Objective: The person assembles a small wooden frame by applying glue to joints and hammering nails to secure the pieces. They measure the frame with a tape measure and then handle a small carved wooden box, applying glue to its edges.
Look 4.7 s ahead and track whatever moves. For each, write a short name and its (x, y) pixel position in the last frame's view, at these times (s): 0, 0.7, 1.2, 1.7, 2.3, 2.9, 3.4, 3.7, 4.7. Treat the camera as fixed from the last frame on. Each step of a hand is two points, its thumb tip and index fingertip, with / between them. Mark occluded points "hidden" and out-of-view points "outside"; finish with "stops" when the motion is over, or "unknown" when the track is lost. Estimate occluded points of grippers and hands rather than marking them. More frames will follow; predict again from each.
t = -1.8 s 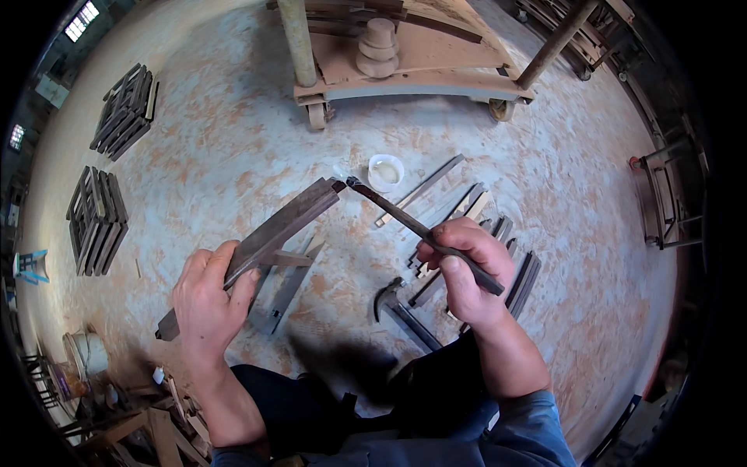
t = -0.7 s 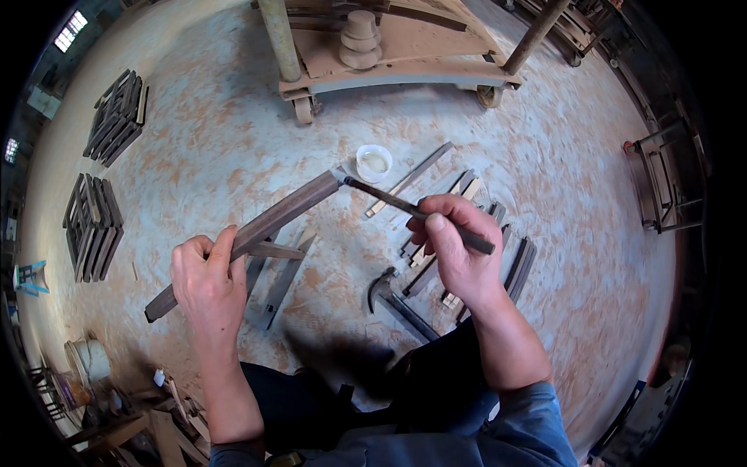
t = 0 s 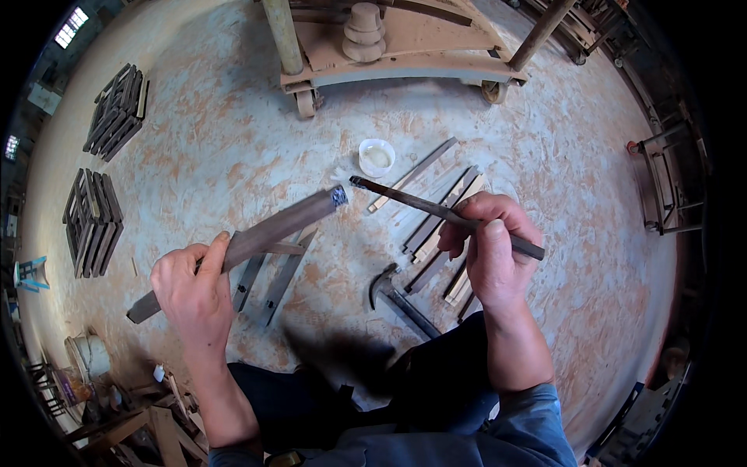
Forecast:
thin dark glue brush: (447, 215) (428, 173) (388, 160) (394, 170) stops
dark wooden rail with tenon ends: (239, 248) (229, 252) (148, 265) (168, 270) (201, 301) (213, 304) (213, 323) (213, 324) (242, 329)
black claw hammer: (404, 306) (404, 306) (404, 306) (404, 306) (415, 309) (435, 262) (436, 215) (428, 227) (233, 300)
left hand: (218, 265)/(221, 238) (202, 273)/(206, 244) (162, 270)/(152, 257) (160, 258)/(160, 252) (200, 295)/(196, 291) (212, 297)/(207, 296) (219, 323)/(208, 312) (217, 325)/(207, 314) (256, 325)/(248, 317)
right hand: (479, 219)/(464, 213) (439, 163)/(433, 171) (407, 150)/(405, 154) (438, 303)/(439, 296) (440, 336)/(447, 318) (480, 280)/(481, 274) (474, 198)/(470, 195) (468, 214)/(465, 211) (335, 302)/(326, 267)

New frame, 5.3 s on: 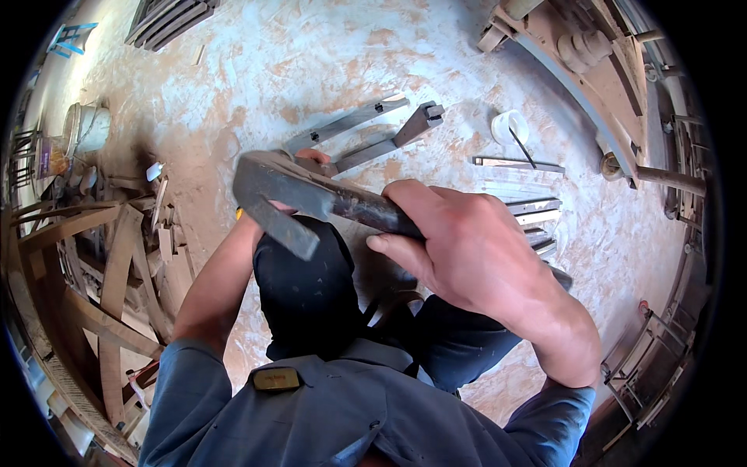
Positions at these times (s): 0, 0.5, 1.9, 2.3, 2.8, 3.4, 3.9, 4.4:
dark wooden rail with tenon ends: (313, 167) hidden hidden (316, 176) (316, 176) (329, 201) (372, 224) (303, 132)
wooden frame side with fitted crossbar: (366, 154) (366, 154) (366, 154) (366, 154) (366, 154) (364, 151) (365, 146) (315, 18)
black claw hammer: (368, 210) (368, 211) (365, 209) (458, 265) (451, 287) (458, 286) (520, 319) (523, 280)
left hand: (324, 182)/(328, 161) (321, 184)/(325, 158) (325, 183)/(329, 162) (297, 162)/(300, 143) (349, 114)/(344, 105) (370, 158)/(361, 147) (372, 158)/(363, 147) (307, 29)/(307, 4)
right hand: (384, 242)/(414, 212) (380, 236)/(411, 211) (375, 238)/(412, 223) (456, 277)/(459, 293) (446, 298)/(449, 313) (454, 288)/(451, 297) (524, 315)/(517, 320) (524, 283)/(512, 281)

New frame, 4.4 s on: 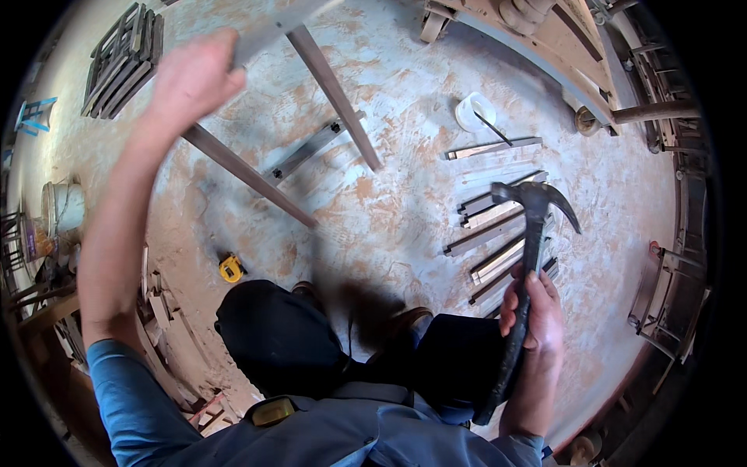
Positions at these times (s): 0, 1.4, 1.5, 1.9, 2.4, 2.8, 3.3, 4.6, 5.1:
dark wooden rail with tenon ends: (249, 175) (232, 147) (233, 147) (232, 147) (254, 167) (254, 176) (246, 177) (229, 169) (230, 158)
wooden frame side with fitted crossbar: (233, 53) (232, 41) (235, 41) (235, 43) (273, 69) (272, 81) (265, 80) (246, 89) (259, 70)
black claw hammer: (529, 269) (508, 252) (508, 252) (505, 249) (510, 165) (458, 64) (472, 35) (401, 60) (322, 229)
left hand: (231, 67)/(225, 41) (219, 62)/(216, 25) (219, 61)/(217, 23) (215, 60)/(214, 25) (239, 104)/(240, 79) (243, 112)/(247, 94) (243, 106)/(245, 92) (214, 160)/(179, 106) (200, 146)/(178, 137)
right hand: (531, 270)/(517, 273) (505, 247)/(495, 255) (506, 247)/(494, 254) (502, 247)/(492, 253) (502, 209)/(501, 195) (454, 103)/(469, 97) (461, 55)/(469, 60) (400, 88)/(437, 103) (328, 245)/(343, 235)

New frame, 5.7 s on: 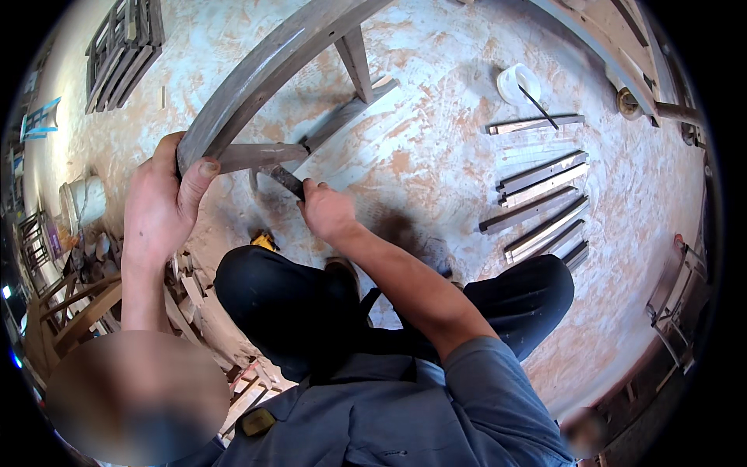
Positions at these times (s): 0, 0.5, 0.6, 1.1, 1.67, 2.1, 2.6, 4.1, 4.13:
wooden frame side with fitted crossbar: (278, 56) (280, 60) (274, 58) (276, 62) (275, 62) (269, 64) (294, 54) (276, 90) (276, 85)
black claw hammer: (299, 189) (318, 186) (306, 177) (304, 180) (298, 189) (295, 197) (340, 218) (415, 36) (436, 16)
left hand: (218, 158)/(188, 141) (225, 162)/(193, 144) (222, 160)/(191, 141) (226, 162)/(195, 146) (229, 161)/(194, 144) (225, 160)/(195, 146) (234, 170)/(196, 138) (249, 177)/(202, 127) (250, 176)/(202, 125)
right hand: (303, 204)/(313, 191) (324, 198)/(329, 187) (329, 192)/(329, 180) (329, 191)/(329, 180) (319, 204)/(322, 193) (312, 218)/(320, 203) (355, 241)/(363, 223) (421, 80)/(482, 73) (440, 72)/(497, 70)

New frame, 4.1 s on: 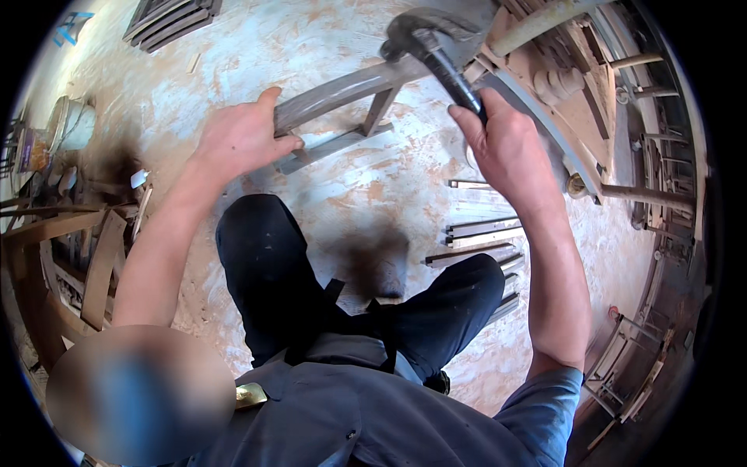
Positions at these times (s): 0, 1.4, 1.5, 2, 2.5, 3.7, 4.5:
wooden frame side with fitted crossbar: (341, 90) (342, 89) (338, 91) (326, 97) (329, 97) (340, 90) (334, 93)
black claw hammer: (459, 89) (484, 93) (496, 91) (427, 116) (350, 130) (473, 102) (356, 112)
left hand: (295, 141)/(272, 91) (352, 113)/(326, 61) (352, 116)/(325, 62) (257, 153)/(241, 122) (260, 148)/(244, 132) (342, 112)/(317, 59) (262, 148)/(242, 79)
right hand: (452, 114)/(477, 122) (477, 115)/(502, 125) (476, 118)/(500, 129) (426, 141)/(450, 148) (365, 148)/(398, 145) (464, 123)/(484, 131) (359, 146)/(394, 140)

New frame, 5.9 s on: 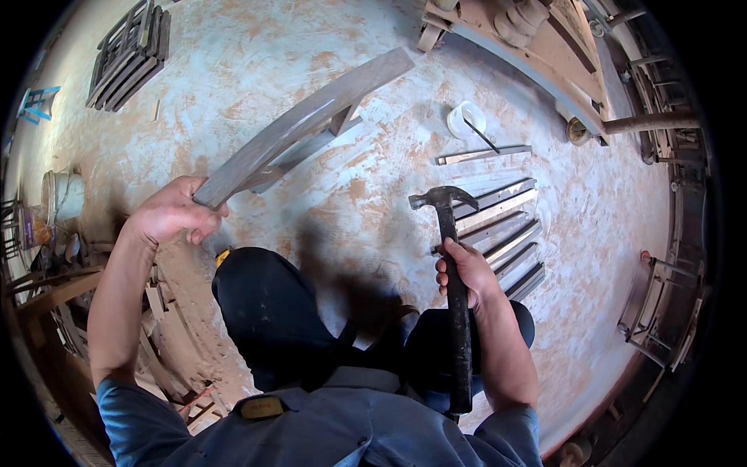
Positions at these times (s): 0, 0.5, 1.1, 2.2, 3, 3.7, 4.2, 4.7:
dark wooden rail with tenon ends: (264, 176) (255, 140) (269, 179) stops
wooden frame side with fitted crossbar: (298, 121) (322, 183) (321, 236) stops
curved wooden bar with mortise holes: (306, 149) (278, 69) (285, 105) stops
black claw hammer: (453, 266) (462, 265) (439, 255) (390, 256) stops
yellow tape measure: (222, 257) (222, 257) (222, 257) (262, 277) (248, 325) (249, 308) stops
left hand: (215, 222)/(220, 211) (259, 225)/(247, 211) (280, 256)/(275, 239) (258, 263)/(269, 258) (251, 309)/(254, 314) (255, 287)/(257, 294) (250, 283)/(253, 289) (250, 281)/(252, 286)
right hand: (447, 240)/(444, 251) (455, 244)/(454, 252) (438, 225)/(430, 238) (312, 262)/(310, 260) (380, 127)/(375, 132) (377, 196)/(380, 196) (390, 214)/(392, 214) (392, 220)/(394, 221)

